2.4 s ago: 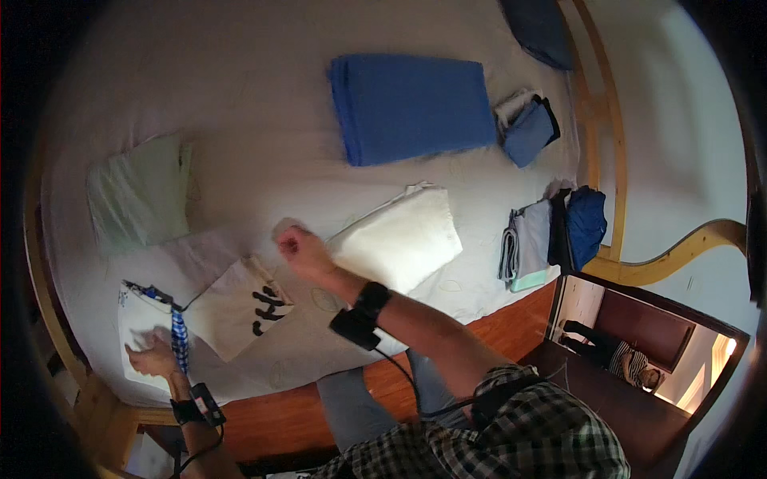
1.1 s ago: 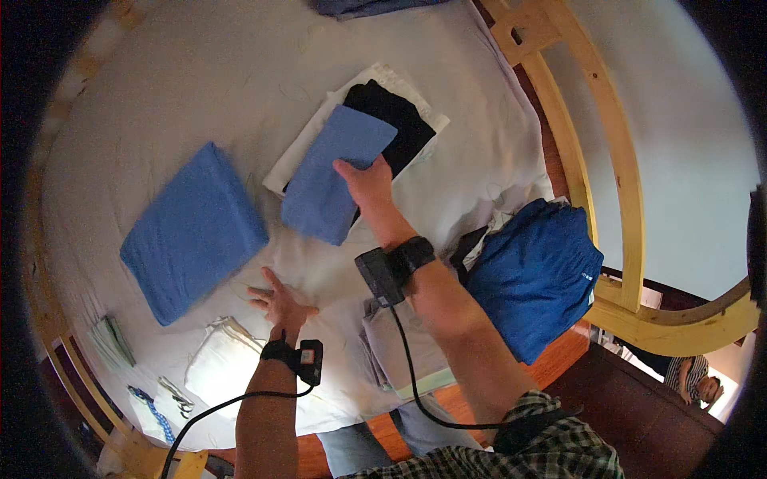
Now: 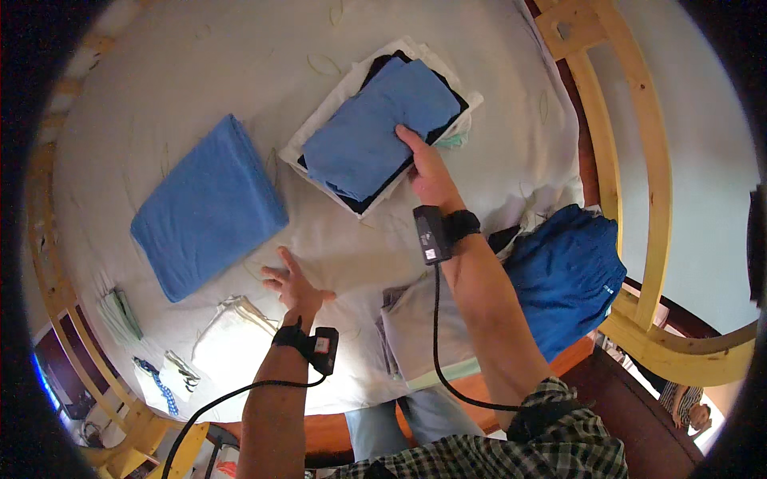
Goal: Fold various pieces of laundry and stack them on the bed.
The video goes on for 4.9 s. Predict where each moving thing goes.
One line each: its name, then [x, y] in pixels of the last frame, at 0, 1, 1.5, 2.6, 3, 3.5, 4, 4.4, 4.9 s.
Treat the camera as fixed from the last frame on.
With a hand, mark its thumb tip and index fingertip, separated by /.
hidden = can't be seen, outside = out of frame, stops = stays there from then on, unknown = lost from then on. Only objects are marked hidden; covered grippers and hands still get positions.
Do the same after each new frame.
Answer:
stack of folded light blue, black and white clothes: [378, 127] [348, 296] [334, 308] [354, 272] [335, 270] [337, 261] [320, 255] [304, 256] [331, 272]
left hand: [324, 296]/[275, 253] [266, 331]/[286, 320] [341, 304]/[309, 271] [358, 293]/[335, 254] [301, 279]/[288, 250] [318, 280]/[299, 250] [337, 285]/[303, 262] [285, 292]/[275, 256] [297, 296]/[281, 266]
right hand: [394, 142]/[390, 125] [358, 305]/[356, 287] [368, 316]/[376, 298] [378, 262]/[379, 259] [353, 261]/[358, 248] [378, 250]/[376, 255] [344, 258]/[345, 243] [361, 224]/[358, 197] [392, 310]/[379, 302]

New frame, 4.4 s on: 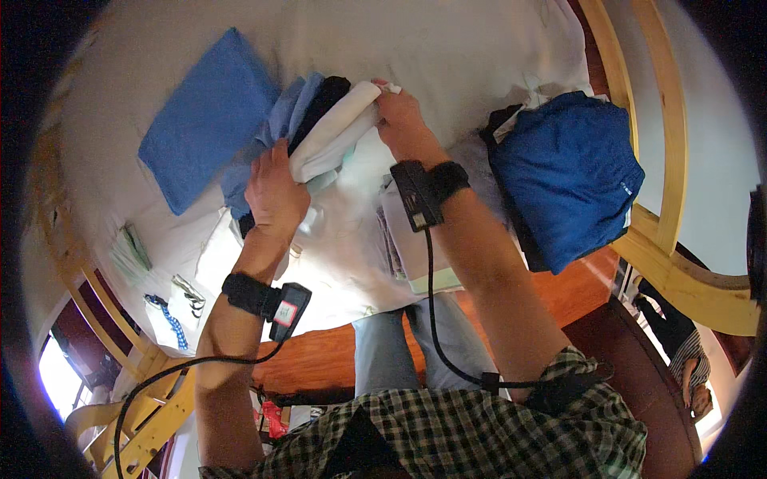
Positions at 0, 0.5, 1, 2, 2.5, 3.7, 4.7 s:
stack of folded light blue, black and white clothes: [314, 134] [341, 153] [288, 168] [311, 201] stops
folded gray garment with mint trim: [437, 228] [437, 228] [437, 228] [455, 229] [507, 294] [446, 275] [508, 44]
left hand: [294, 174]/[284, 137] [308, 184]/[292, 154] [287, 204]/[287, 175] [414, 237]/[407, 230] [484, 349]/[486, 324] [391, 295]/[380, 278] [447, 136]/[426, 127]
right hand: [375, 115]/[372, 89] [406, 203]/[394, 197] [339, 220]/[336, 209] [473, 227]/[470, 219] [493, 263]/[482, 248] [495, 228]/[482, 228] [579, 63]/[573, 55]

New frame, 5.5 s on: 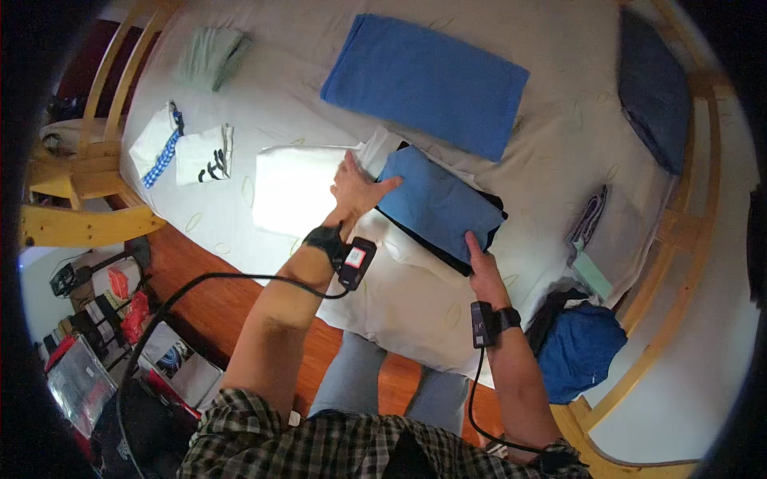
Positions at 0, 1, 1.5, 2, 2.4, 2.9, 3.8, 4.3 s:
stack of folded light blue, black and white clothes: [436, 206] [494, 251] [470, 218] stops
folded plain white garment: [300, 189] [300, 189] [343, 187] [312, 170] [383, 217] [399, 243] [524, 300] [524, 300]
left hand: [402, 178]/[353, 152] [373, 197]/[344, 175] [301, 190]/[286, 194] [284, 175]/[284, 159] [368, 422]/[325, 185] [567, 321]/[546, 272] [600, 276]/[612, 249] [427, 327]/[421, 313]
right hand: [473, 240]/[477, 235] [517, 280]/[517, 278] [448, 253]/[457, 241] [383, 231]/[375, 219] [437, 232]/[394, 222] [527, 325]/[518, 284] [536, 396]/[538, 387] [513, 382]/[519, 375]

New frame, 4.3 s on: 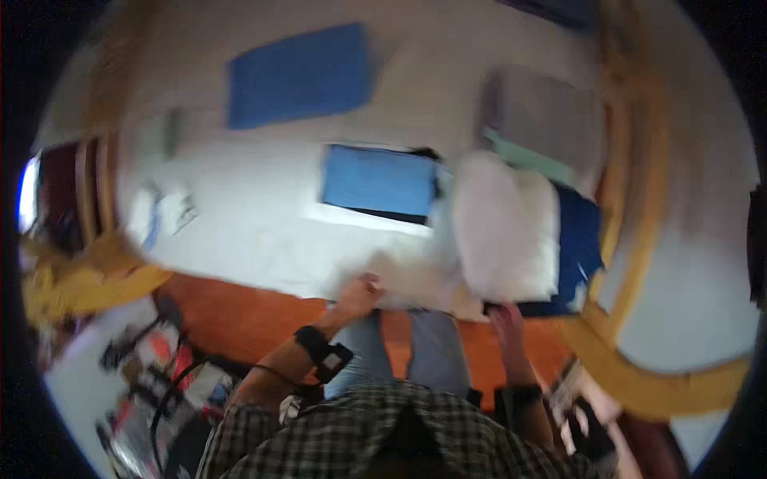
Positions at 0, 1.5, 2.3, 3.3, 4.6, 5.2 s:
folded plain white garment: [506, 230] [462, 225] [470, 229] [440, 300] [501, 235] [504, 240]
left hand: [392, 288]/[385, 277] [476, 253]/[472, 241] [482, 232]/[499, 216] [461, 313]/[492, 324] [540, 205]/[527, 183] [520, 206]/[489, 188]
right hand: [501, 311]/[506, 303] [502, 260]/[509, 258] [509, 260]/[508, 250] [518, 347]/[493, 325] [577, 281]/[586, 266] [558, 261]/[590, 250]

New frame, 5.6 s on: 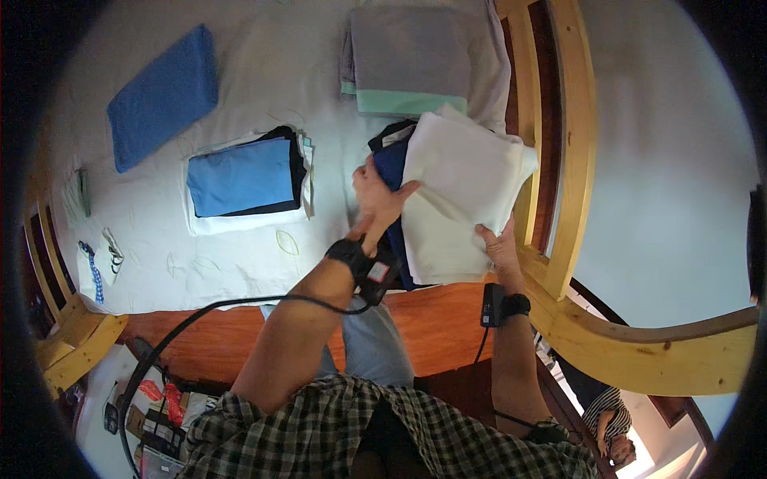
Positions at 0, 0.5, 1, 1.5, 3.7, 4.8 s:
folded plain white garment: [461, 192] [472, 194] [470, 196] [474, 197] [474, 200] [478, 215]
left hand: [416, 186]/[372, 161] [424, 221]/[373, 194] [427, 241]/[382, 212] [445, 235]/[418, 223] [440, 219]/[448, 169] unknown
right hand: [480, 225]/[503, 202] [489, 223]/[508, 209] [493, 227]/[514, 213] [494, 165]/[542, 155] [478, 215]/[514, 193] [233, 304]/[226, 285]

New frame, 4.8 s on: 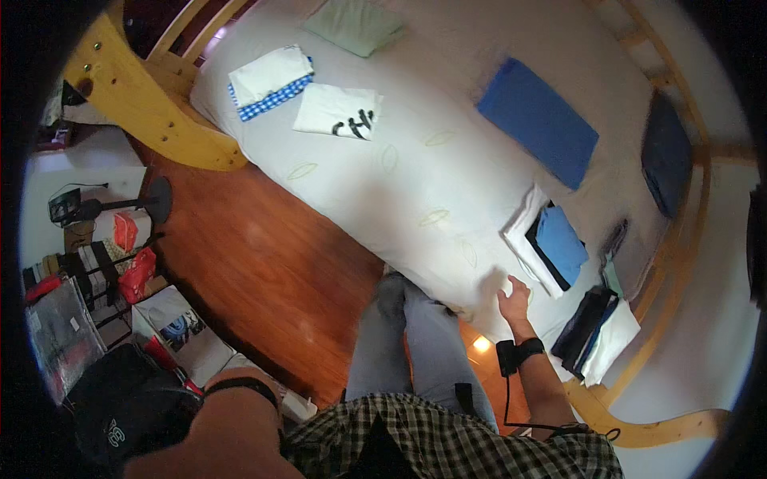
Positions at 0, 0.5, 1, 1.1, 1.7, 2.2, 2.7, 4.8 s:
folded white shirt with black lettering: [338, 111] [338, 111] [338, 111] [338, 111] [344, 111] [293, 45] [275, 68] [390, 80]
folded white and blue checkered clothes: [271, 81] [271, 81] [271, 81] [271, 81] [271, 81] [271, 81] [271, 81] [362, 109]
right hand: [500, 290]/[510, 274] [486, 282]/[493, 274] [488, 275]/[493, 271] [476, 264]/[481, 260] [358, 119]/[377, 124] [318, 43]/[325, 45] [296, 61]/[319, 60] [413, 91]/[414, 91]

